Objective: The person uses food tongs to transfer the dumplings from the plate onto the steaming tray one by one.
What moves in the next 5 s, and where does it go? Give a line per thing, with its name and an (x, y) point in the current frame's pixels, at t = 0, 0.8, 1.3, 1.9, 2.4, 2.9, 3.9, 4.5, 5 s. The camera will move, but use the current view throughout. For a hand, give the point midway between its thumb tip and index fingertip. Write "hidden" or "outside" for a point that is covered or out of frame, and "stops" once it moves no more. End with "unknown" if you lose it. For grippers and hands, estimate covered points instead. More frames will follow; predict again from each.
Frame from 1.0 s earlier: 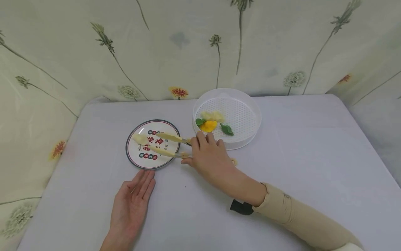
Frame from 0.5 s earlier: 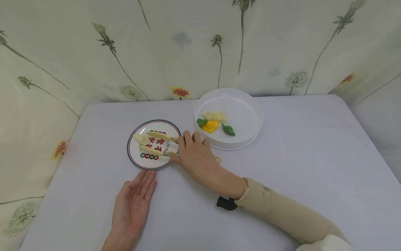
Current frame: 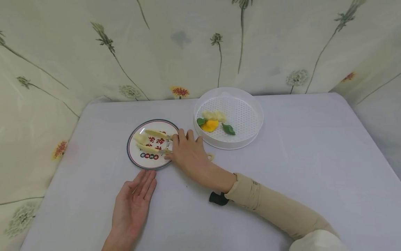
yellow food tongs: (168, 145) (170, 145) (182, 142) (200, 139) (221, 130) (242, 124) (254, 122) (250, 122) (233, 133)
pale white dumpling: (142, 139) (142, 139) (153, 135) (172, 129) (194, 115) (215, 109) (228, 110) stops
right hand: (181, 148) (183, 148) (196, 148) (216, 146) (237, 136) (256, 131) (265, 130) (259, 128) (242, 138)

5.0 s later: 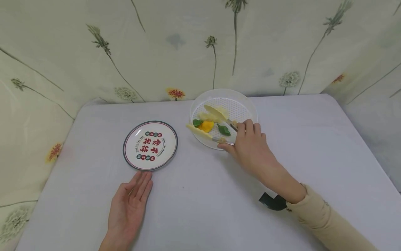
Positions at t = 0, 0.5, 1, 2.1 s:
yellow food tongs: (228, 133) (209, 143) (187, 153) (175, 153)
right hand: (237, 138) (219, 148) (198, 156) (183, 155)

